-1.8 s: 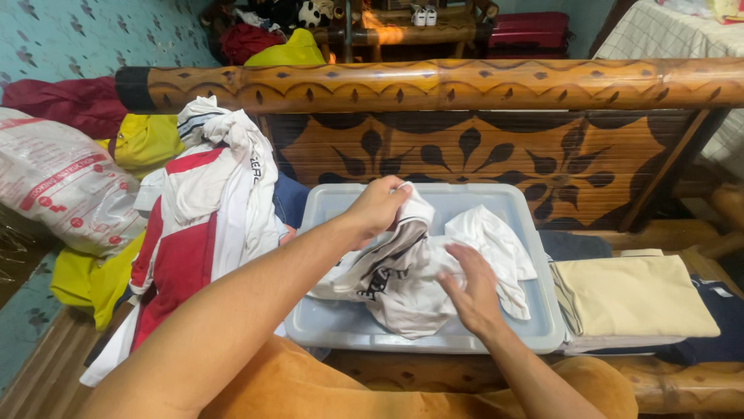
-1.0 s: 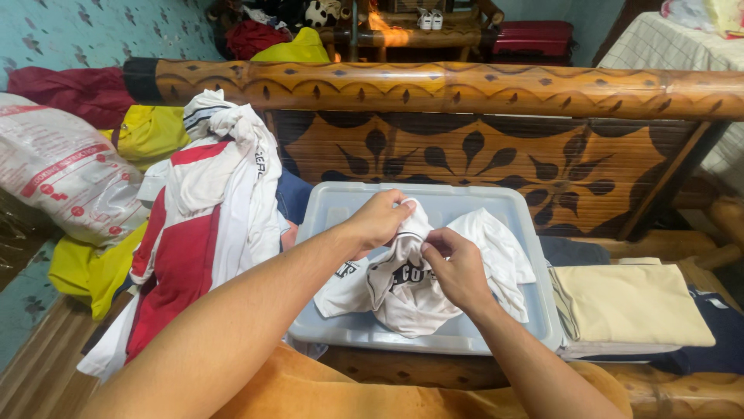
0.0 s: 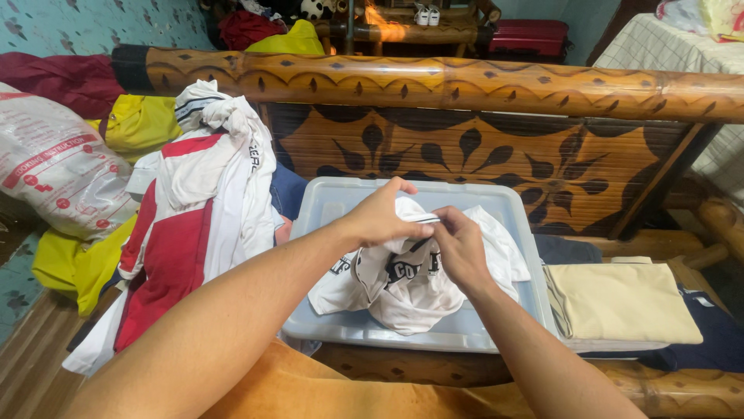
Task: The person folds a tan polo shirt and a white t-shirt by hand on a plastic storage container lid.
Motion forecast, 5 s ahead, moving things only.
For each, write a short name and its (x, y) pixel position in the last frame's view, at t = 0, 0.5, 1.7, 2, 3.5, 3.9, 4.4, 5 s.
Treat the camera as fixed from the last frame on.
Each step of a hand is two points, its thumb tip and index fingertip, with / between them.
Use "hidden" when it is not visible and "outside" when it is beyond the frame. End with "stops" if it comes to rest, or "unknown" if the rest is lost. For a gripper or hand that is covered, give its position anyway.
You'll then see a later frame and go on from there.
white t-shirt with dark lettering: (414, 270) (419, 255) (428, 258) (431, 261) (437, 253) (433, 251) (435, 264) (446, 200)
left hand: (426, 222)/(411, 194) (391, 185)/(395, 185) (384, 228)/(379, 208) (375, 202)/(388, 197) (410, 198)/(417, 200) (413, 179)/(434, 197) (438, 251)/(446, 212) (312, 166)/(319, 164)
right hand: (431, 225)/(425, 223) (459, 226)/(455, 213) (452, 204)/(444, 201) (433, 239)/(432, 234) (458, 190)/(439, 189) (445, 228)/(446, 202) (462, 206)/(452, 196) (723, 112)/(700, 98)

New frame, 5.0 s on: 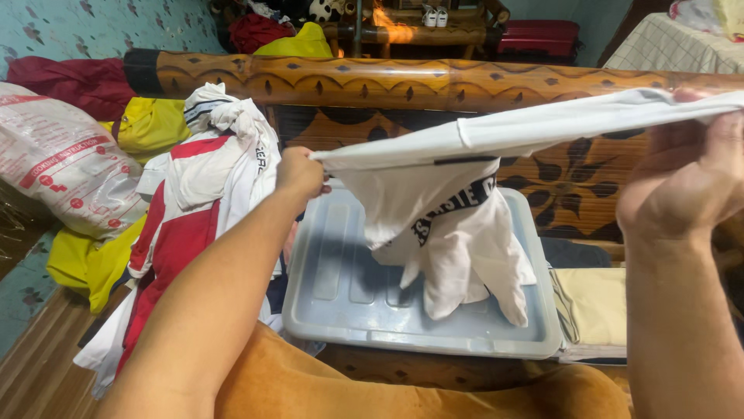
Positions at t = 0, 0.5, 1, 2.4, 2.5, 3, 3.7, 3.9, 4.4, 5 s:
white t-shirt with dark lettering: (453, 204) (444, 254) (439, 256) (441, 252) (441, 250) (443, 261) (438, 264) (438, 268) (439, 271) (479, 205)
left hand: (318, 168)/(326, 167) (380, 196)/(388, 199) (420, 203)/(420, 216) (403, 178)/(423, 189) (407, 175)/(429, 188) (429, 216)/(429, 204) (424, 197)/(428, 196) (412, 238)/(414, 232) (426, 258)/(436, 229) (375, 210)/(385, 196)
right hand: (742, 114)/(717, 99) (490, 218)/(494, 202) (463, 199)/(453, 196) (426, 227)/(419, 217) (426, 230)/(419, 215) (422, 226)/(438, 181) (411, 258)/(419, 233) (402, 260)/(428, 219) (448, 229)/(434, 227) (631, 122)/(638, 100)

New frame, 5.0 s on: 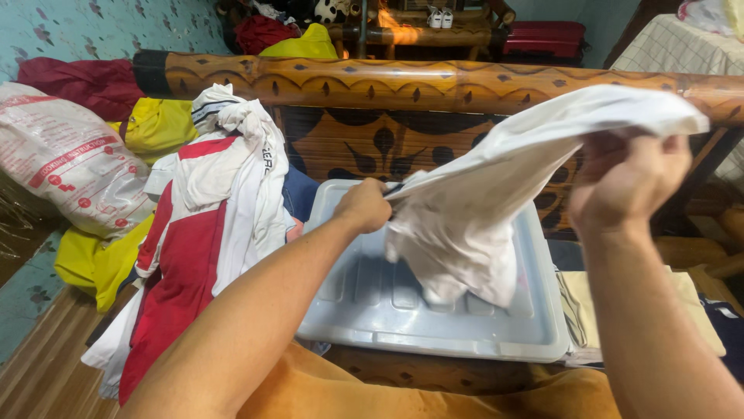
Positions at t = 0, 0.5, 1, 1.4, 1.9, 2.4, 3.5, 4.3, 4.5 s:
white t-shirt with dark lettering: (482, 204) (461, 230) (443, 252) (416, 261) (430, 237) (422, 218) (415, 261) (436, 211) (424, 257)
left hand: (378, 208)/(387, 195) (379, 208)/(392, 211) (437, 210)/(452, 213) (431, 232)/(407, 199) (386, 192)/(388, 196) (371, 152)/(379, 146) (421, 214)/(419, 220) (357, 153)/(375, 159) (392, 182)/(401, 203)
right hand: (635, 120)/(642, 99) (541, 187)/(547, 181) (438, 263)/(445, 240) (453, 242)/(449, 233) (539, 177)/(531, 173) (542, 209)/(537, 198) (437, 238)/(448, 222) (540, 209)/(534, 205) (503, 236)/(504, 230)

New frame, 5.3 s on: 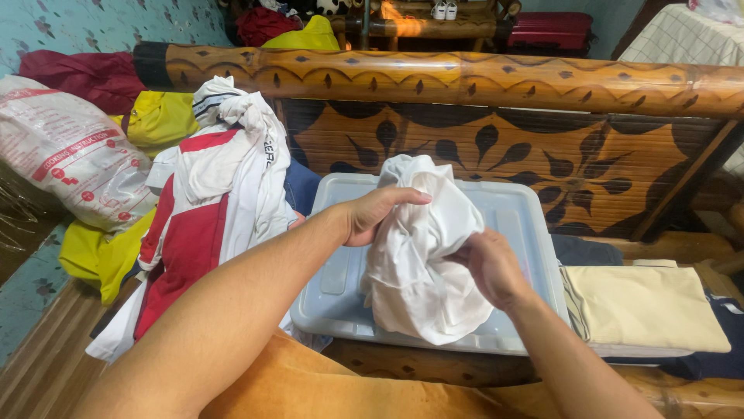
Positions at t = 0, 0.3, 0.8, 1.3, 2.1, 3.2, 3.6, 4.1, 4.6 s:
white t-shirt with dark lettering: (427, 250) (438, 225) (430, 241) (439, 259) (452, 264) (443, 257) (445, 245) (460, 174) (463, 131)
left hand: (428, 197)/(436, 200) (381, 157)/(382, 157) (319, 151)/(321, 146) (405, 231)/(425, 202) (358, 299)/(382, 287) (378, 213)/(394, 186) (361, 198)/(380, 189) (370, 127)/(358, 112) (336, 27)/outside
right hand: (465, 232)/(440, 231) (583, 175)/(552, 168) (578, 212)/(573, 204) (456, 237)/(445, 232) (404, 269)/(406, 261) (449, 249)/(448, 223) (514, 178)/(509, 177) (562, 97)/(560, 104) (601, 72)/(618, 76)

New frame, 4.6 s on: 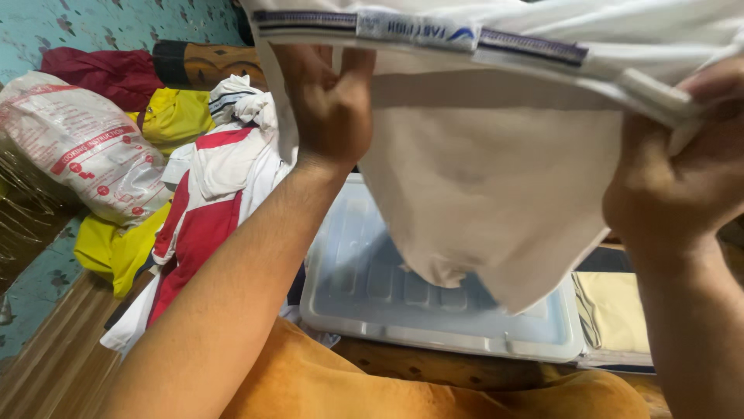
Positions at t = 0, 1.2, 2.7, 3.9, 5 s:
white t-shirt with dark lettering: (488, 151) (463, 275) (460, 276) (461, 276) (448, 286)
left hand: (366, 45)/(317, 8) (426, 287)/(406, 303) (375, 277)/(374, 273) (364, 264)/(367, 263) (329, 208)/(325, 195)
right hand: (631, 101)/(650, 106) (537, 300)/(540, 293) (564, 299)/(550, 293) (554, 276)/(557, 280) (591, 235)/(587, 231)

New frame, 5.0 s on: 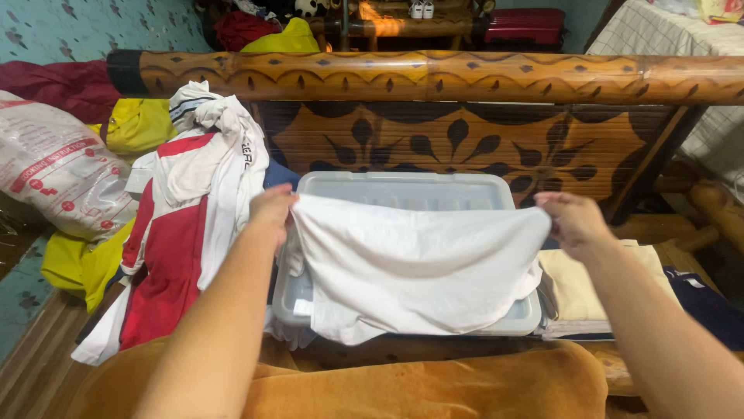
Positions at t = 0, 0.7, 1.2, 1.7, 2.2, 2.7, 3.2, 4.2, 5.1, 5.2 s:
white t-shirt with dark lettering: (415, 262) (415, 272) (431, 223) (426, 219) (410, 251) (410, 252) (427, 202) (417, 151) (421, 146) (425, 142)
left hand: (296, 197)/(292, 185) (306, 234)/(311, 246) (293, 147)/(295, 149) (281, 180)/(289, 183) (318, 259)/(309, 267) (312, 256)/(305, 261) (274, 135)/(275, 136) (267, 63)/(266, 44) (265, 77)/(265, 59) (264, 74)/(263, 55)
right hand: (542, 202)/(539, 199) (517, 239)/(515, 244) (598, 143)/(592, 148) (564, 197)/(554, 197) (519, 261)/(519, 265) (514, 264)/(509, 267) (604, 132)/(593, 141) (607, 76)/(609, 60) (604, 70)/(605, 62) (605, 60)/(608, 56)

